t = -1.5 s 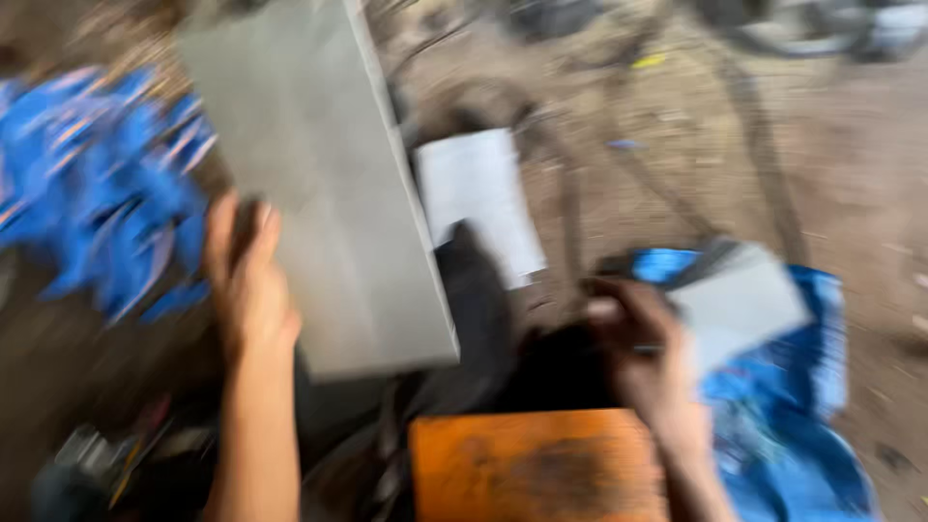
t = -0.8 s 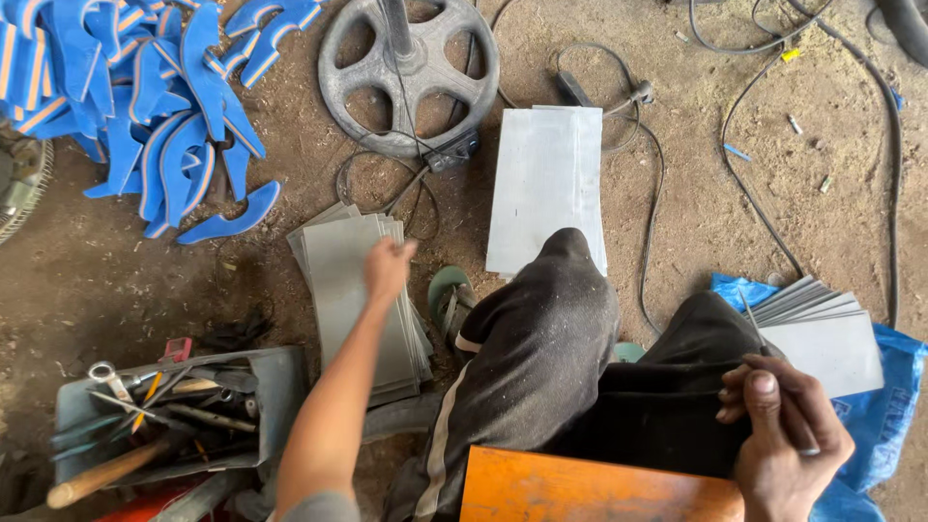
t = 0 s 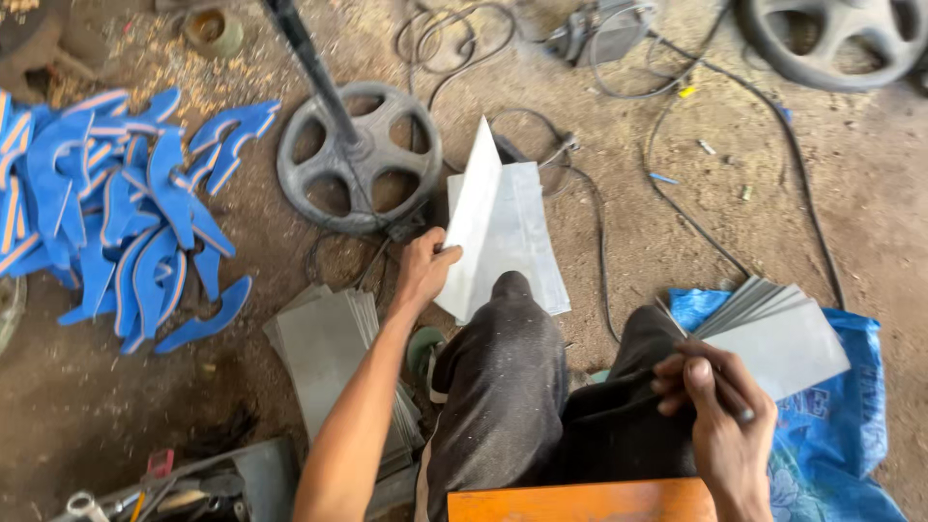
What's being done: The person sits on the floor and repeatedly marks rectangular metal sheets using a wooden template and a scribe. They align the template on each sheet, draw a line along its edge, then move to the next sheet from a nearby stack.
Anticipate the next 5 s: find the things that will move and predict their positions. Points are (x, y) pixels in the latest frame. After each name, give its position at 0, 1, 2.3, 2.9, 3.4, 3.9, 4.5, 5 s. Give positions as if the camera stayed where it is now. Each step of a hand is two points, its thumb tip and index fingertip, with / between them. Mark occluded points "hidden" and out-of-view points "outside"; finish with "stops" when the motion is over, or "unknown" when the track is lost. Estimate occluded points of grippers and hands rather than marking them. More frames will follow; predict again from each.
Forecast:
orange wooden template: (580, 505) outside (670, 493) (651, 486) (643, 480) (669, 486) (652, 485) (665, 494)
dark-handled metal scribe: (713, 377) (618, 467) (823, 482) (789, 474) (789, 476) (805, 480) (798, 471) (897, 431)
gray rectangular metal sheet: (470, 218) (432, 409) (701, 347) (680, 353) (671, 350) (699, 354) (682, 349) (694, 353)
left hand: (463, 244)/(449, 248) (374, 356)/(365, 310) (655, 426)/(631, 365) (648, 430)/(619, 365) (640, 427)/(611, 364) (664, 432)/(633, 367) (648, 425)/(619, 362) (662, 433)/(633, 366)
right hand: (695, 359)/(680, 346) outside/(599, 494) (773, 474)/(813, 443) (733, 454)/(767, 429) (733, 456)/(769, 428) (751, 457)/(786, 429) (761, 448)/(784, 422) (851, 399)/(847, 394)

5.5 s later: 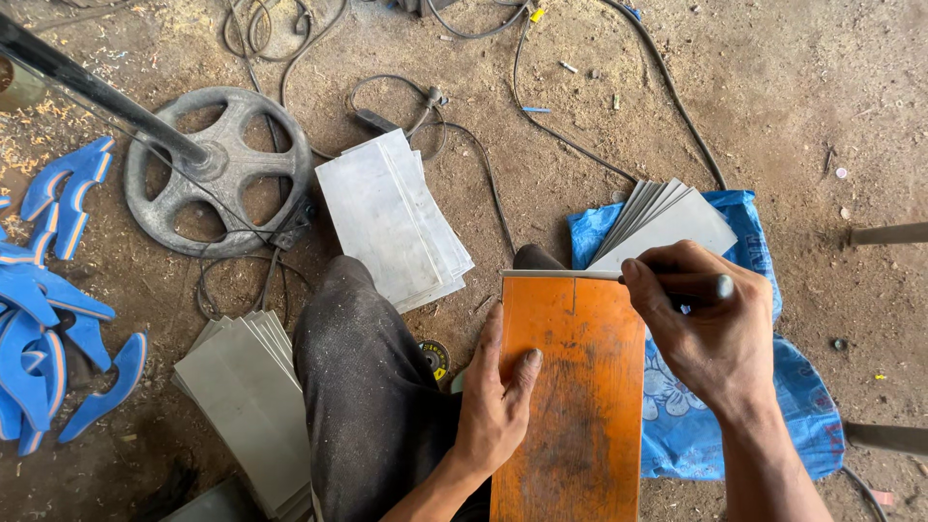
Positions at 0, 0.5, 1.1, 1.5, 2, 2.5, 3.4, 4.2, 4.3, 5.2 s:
orange wooden template: (570, 410) (570, 412) (578, 410) (607, 343) (538, 320) (555, 420) (552, 409) (563, 417) stops
dark-handled metal scribe: (674, 286) (663, 259) (625, 269) (856, 291) (738, 442) (650, 363) (646, 364) (723, 308) (695, 295) (667, 284)
gray rectangular metal sheet: (566, 273) (560, 272) (556, 263) (812, 311) (550, 199) (556, 271) (558, 268) (569, 271) (566, 270) (557, 271)
left hand: (534, 359)/(500, 306) (535, 361)/(500, 307) (553, 350)/(529, 284) (623, 293)/(639, 214) (421, 277)/(405, 255) (501, 349)/(473, 299) (508, 342)/(473, 294) (522, 350)/(488, 296) stops
right hand: (627, 268)/(636, 271) (618, 257)/(626, 253) (595, 268)/(589, 237) (772, 277)/(767, 269) (709, 397)/(690, 382) (620, 344)/(636, 309) (616, 343)/(640, 312) (685, 284)/(682, 276) (649, 278)/(650, 275) (622, 273)/(627, 273)

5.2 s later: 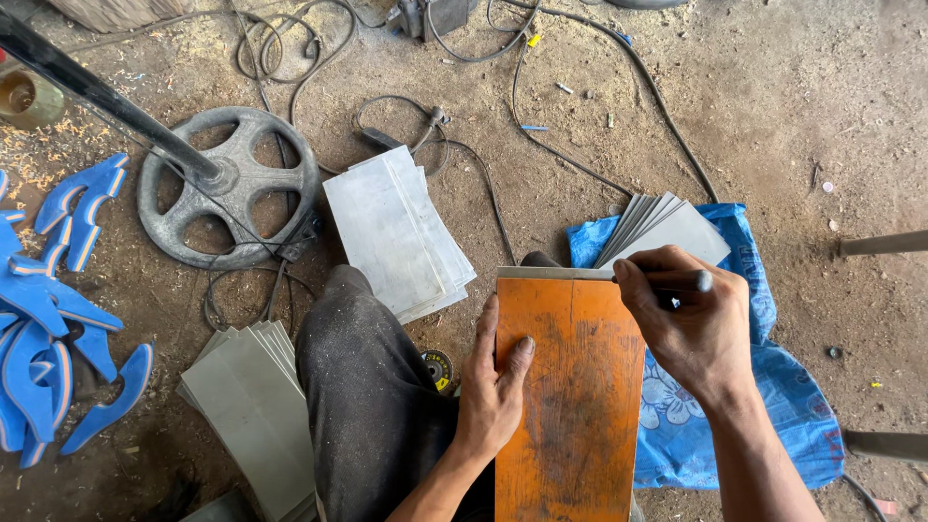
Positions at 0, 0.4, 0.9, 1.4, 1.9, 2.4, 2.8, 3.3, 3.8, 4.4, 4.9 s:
orange wooden template: (567, 410) (569, 410) (569, 409) (534, 380) (509, 362) (520, 402) (524, 403) (525, 396) (503, 403) (466, 416) (472, 420)
dark-handled metal scribe: (663, 280) (669, 281) (647, 251) (677, 254) (668, 334) (675, 353) (676, 355) (676, 362) (654, 392) (649, 413) (648, 408)
gray rectangular metal sheet: (558, 273) (559, 273) (555, 270) (618, 224) (503, 284) (517, 307) (515, 305) (518, 303) (499, 304) (470, 320) (474, 321)
left hand: (526, 345)/(495, 296) (529, 345)/(497, 296) (529, 344)/(499, 294) (567, 290)/(577, 227) (412, 326)/(362, 295) (378, 414)/(346, 385) (373, 410)/(345, 390) (371, 400)/(352, 382) (361, 400)/(341, 383) (335, 406)/(314, 389) (342, 401)/(332, 390)
right hand: (620, 270)/(625, 271) (624, 268)/(630, 271) (603, 243)/(612, 237) (645, 253)/(651, 222) (641, 310)/(645, 297) (646, 377)/(664, 358) (653, 380)/(671, 365) (653, 375)/(670, 363) (632, 383)/(650, 361) (619, 420)/(634, 398) (619, 423)/(634, 402)

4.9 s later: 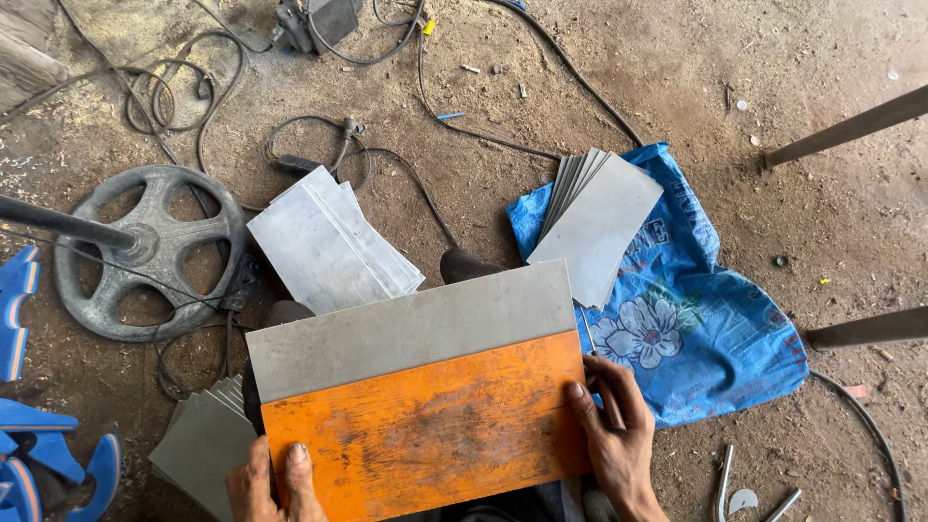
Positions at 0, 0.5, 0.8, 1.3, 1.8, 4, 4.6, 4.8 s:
orange wooden template: (432, 428) (431, 426) (434, 429) (435, 431) (436, 434) (510, 384) (491, 404) (494, 402)
dark-handled metal scribe: (597, 370) (597, 373) (600, 376) (603, 379) (602, 373) (622, 326) (611, 319) (481, 351)
gray rectangular metal sheet: (413, 331) (414, 336) (414, 336) (417, 338) (418, 335) (477, 303) (451, 310) (452, 307)
left hand: (298, 446)/(288, 436) (298, 430)/(273, 420) (293, 433)/(280, 428) (293, 441)/(284, 434) (297, 446)/(283, 435) (333, 438)/(307, 417) (444, 425)/(361, 389) (441, 425)/(365, 387)
right hand: (573, 392)/(585, 366) (574, 392)/(586, 367) (575, 393)/(588, 367) (577, 394)/(590, 365) (579, 391)/(590, 366) (612, 329)/(624, 319) (582, 306)/(588, 292) (457, 353)/(457, 341)

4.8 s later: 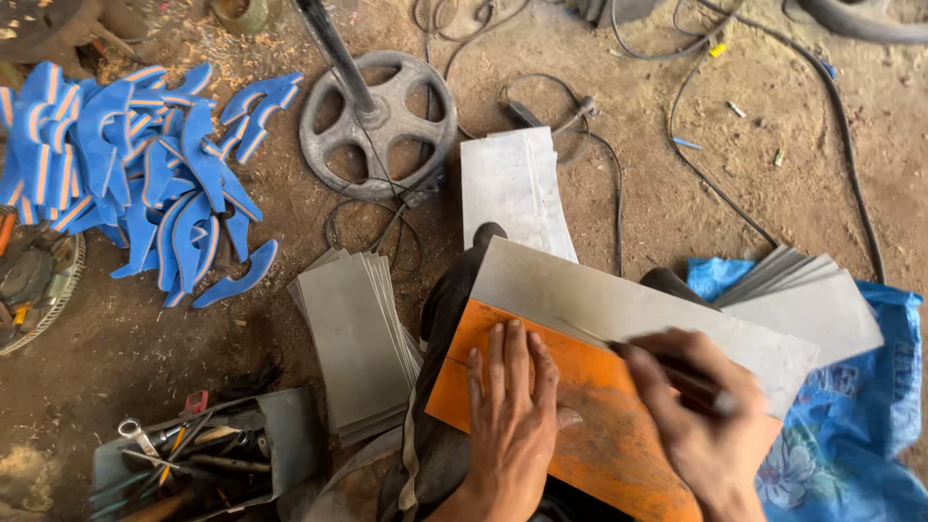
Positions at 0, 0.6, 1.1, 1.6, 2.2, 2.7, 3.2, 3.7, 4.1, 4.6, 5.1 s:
orange wooden template: (597, 423) (601, 415) (558, 410) (549, 409) (566, 499) (580, 467) (580, 467) (580, 467) (580, 467) (580, 467) (570, 488)
dark-handled metal scribe: (674, 377) (579, 333) (800, 426) (886, 468) (708, 337) (653, 289) (726, 338) (720, 339) (719, 337) (698, 293) (638, 395)
gray rectangular metal sheet: (641, 319) (634, 325) (614, 314) (632, 324) (627, 363) (476, 247) (305, 323) (345, 326) stops
gray rectangular metal sheet: (505, 191) (505, 191) (505, 191) (505, 191) (505, 191) (505, 191) (505, 191) (505, 191) (494, 201) (637, 179) (475, 300)
left hand: (574, 412)/(535, 336) (555, 400)/(532, 338) (562, 410)/(519, 334) (567, 416)/(525, 330) (568, 479)/(555, 452) (427, 212)/(408, 191) (273, 297)/(278, 294) (485, 235)/(457, 235) (482, 224)/(473, 222) (592, 354)/(580, 317) (432, 241)/(430, 212)
right hand: (648, 363)/(652, 353) (544, 323)/(551, 320) (752, 402)/(757, 404) (835, 432)/(834, 434) (681, 319)/(688, 293) (603, 265)/(614, 268) (701, 312)/(698, 314) (703, 331)/(701, 328) (703, 329)/(697, 320) (665, 246)/(677, 205) (591, 445)/(597, 405)

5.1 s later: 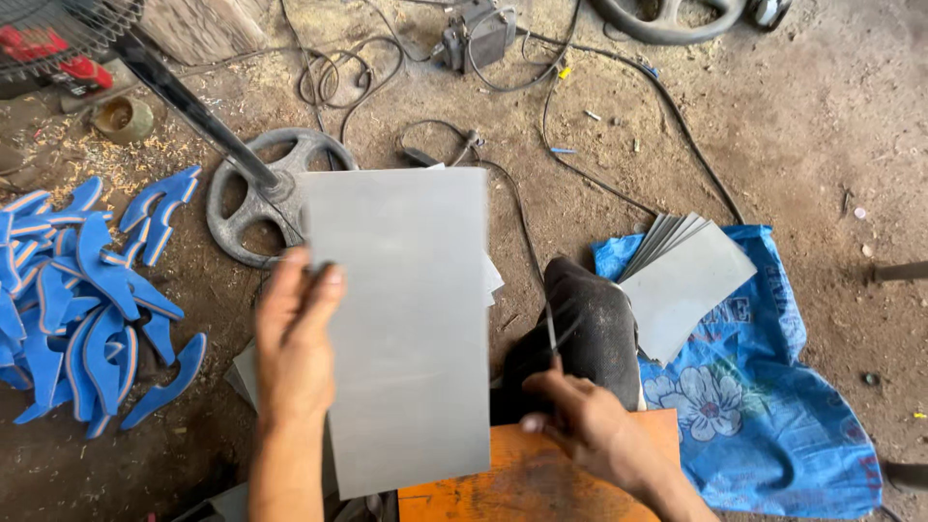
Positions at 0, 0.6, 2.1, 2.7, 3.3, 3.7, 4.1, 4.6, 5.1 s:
orange wooden template: (544, 479) (634, 363) (592, 402) (578, 408) (587, 404) (587, 405) (591, 406) (593, 406) (592, 389)
dark-handled metal scribe: (555, 362) (743, 391) (696, 349) (699, 351) (717, 276) (684, 254) (678, 250) (668, 230) (681, 233)
gray rectangular metal sheet: (403, 326) (489, 332) (588, 268) (584, 271) (590, 266) (587, 267) (586, 267) (585, 265) (651, 214)
left hand: (338, 279)/(331, 255) (426, 291)/(417, 269) (543, 326)/(525, 289) (545, 328)/(522, 293) (550, 328)/(530, 287) (550, 327)/(531, 287) (553, 325)/(533, 284) (554, 327)/(534, 287) (609, 293)/(609, 243)
right hand: (529, 419)/(526, 384) (710, 377)/(708, 368) (628, 362)/(653, 328) (628, 366)/(655, 332) (718, 267)/(715, 254) (645, 244)/(650, 245) (640, 244)/(645, 247) (636, 223)/(641, 220) (651, 250)/(648, 228)

